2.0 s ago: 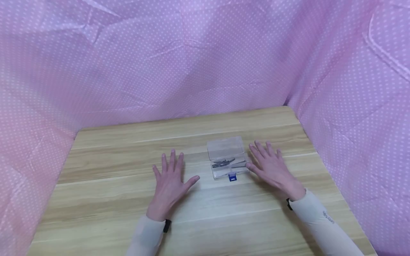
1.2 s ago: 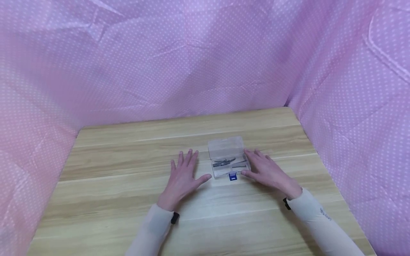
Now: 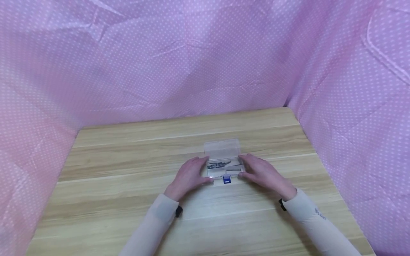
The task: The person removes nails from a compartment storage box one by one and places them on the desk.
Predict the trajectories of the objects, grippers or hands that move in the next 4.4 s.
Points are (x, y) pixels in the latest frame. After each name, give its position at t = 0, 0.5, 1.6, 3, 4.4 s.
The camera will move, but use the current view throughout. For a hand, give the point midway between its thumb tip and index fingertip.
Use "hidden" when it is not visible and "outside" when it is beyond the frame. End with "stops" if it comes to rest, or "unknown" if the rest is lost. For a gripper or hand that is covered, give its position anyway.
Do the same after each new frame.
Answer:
metal nail: hidden hidden hidden (216, 162) (238, 155)
right hand: (239, 166) (232, 162) (218, 168) (215, 163) (237, 157)

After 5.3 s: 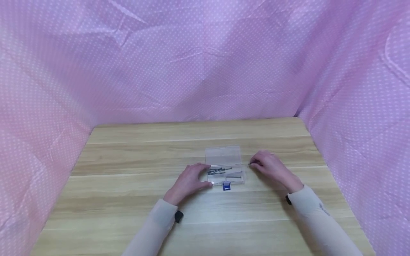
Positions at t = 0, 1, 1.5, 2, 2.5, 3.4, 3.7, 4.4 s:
right hand: (251, 166) (249, 168) (250, 165) (250, 164) (239, 163) (221, 169) (217, 170) (216, 172)

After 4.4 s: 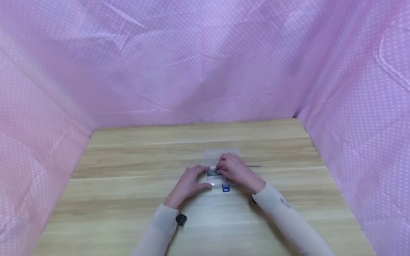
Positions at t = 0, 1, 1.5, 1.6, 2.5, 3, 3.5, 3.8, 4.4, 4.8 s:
metal nail: hidden hidden hidden hidden (221, 171) (228, 169) (246, 165) (252, 165) stops
right hand: (215, 173) (216, 174) (217, 173) (217, 173) (223, 172) (231, 170) (245, 169) (250, 168) (255, 166) (256, 167)

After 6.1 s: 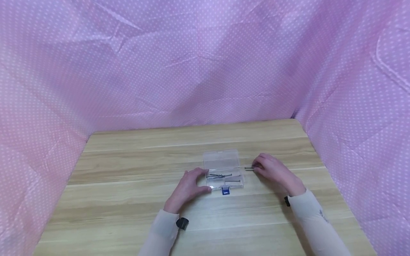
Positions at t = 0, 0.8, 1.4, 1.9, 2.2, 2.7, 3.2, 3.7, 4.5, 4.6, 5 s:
right hand: (254, 169) (238, 169) (229, 173) (220, 175) stops

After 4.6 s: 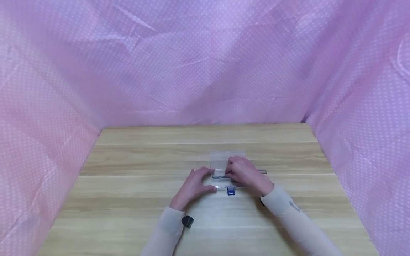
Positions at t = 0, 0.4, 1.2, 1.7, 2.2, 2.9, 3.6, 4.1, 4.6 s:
metal nail: hidden hidden hidden hidden (226, 173) (232, 172) (242, 170) (250, 170) (256, 170)
right hand: (225, 177) (225, 178) (225, 177) (226, 176) (227, 176) (233, 174) (242, 173) (250, 172) (257, 172)

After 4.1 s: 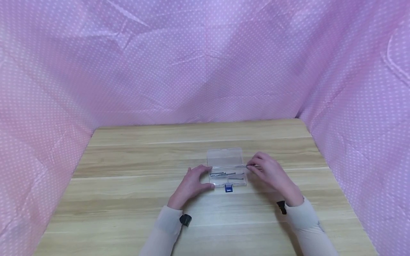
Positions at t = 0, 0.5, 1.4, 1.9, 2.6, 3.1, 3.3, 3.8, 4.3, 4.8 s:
metal nail: (247, 166) (254, 167) (262, 166) (261, 167) (258, 170) stops
right hand: (248, 168) (254, 168) (264, 170) (263, 171) stops

